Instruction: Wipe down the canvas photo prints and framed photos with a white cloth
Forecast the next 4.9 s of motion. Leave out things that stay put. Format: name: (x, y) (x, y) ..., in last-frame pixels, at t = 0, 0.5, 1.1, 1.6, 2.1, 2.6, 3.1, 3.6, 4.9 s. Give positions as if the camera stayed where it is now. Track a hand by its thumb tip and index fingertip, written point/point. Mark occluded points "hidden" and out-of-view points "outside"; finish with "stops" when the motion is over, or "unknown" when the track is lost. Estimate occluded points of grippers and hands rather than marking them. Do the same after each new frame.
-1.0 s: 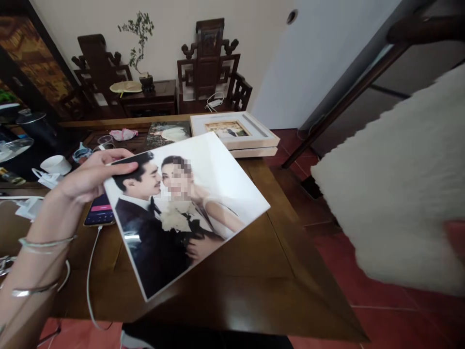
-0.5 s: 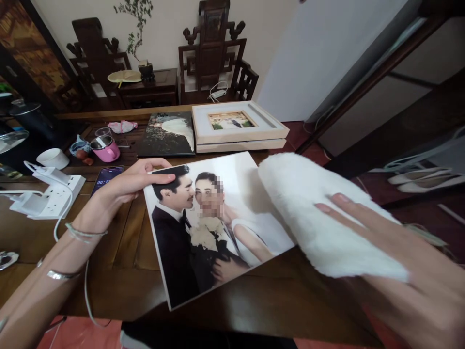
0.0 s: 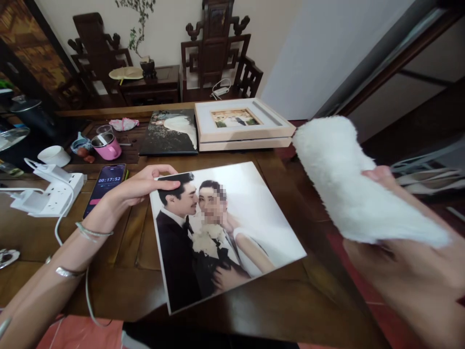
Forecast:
wedding couple close-up photo print: (222, 231) (215, 210) (209, 207) (209, 206) (209, 206) (209, 206) (209, 206) (209, 206) (209, 195)
fluffy white cloth: (352, 184) (279, 215) (272, 218) (272, 217) (270, 217) (269, 218) (264, 207) (245, 215) (241, 206)
left hand: (185, 185)/(179, 182) (184, 179)/(176, 176) (182, 194)/(171, 181) (189, 208)/(185, 187) (189, 209)/(188, 188) (195, 206)/(191, 180) (192, 205)/(187, 183) (193, 201)/(188, 182) (191, 196)/(188, 175)
right hand: (334, 215)/(348, 191) (281, 241)/(260, 221) (275, 245)/(256, 223) (275, 244)/(259, 222) (276, 245)/(258, 221) (274, 243)/(258, 221) (276, 232)/(263, 239) (250, 239)/(249, 261) (247, 232)/(236, 243)

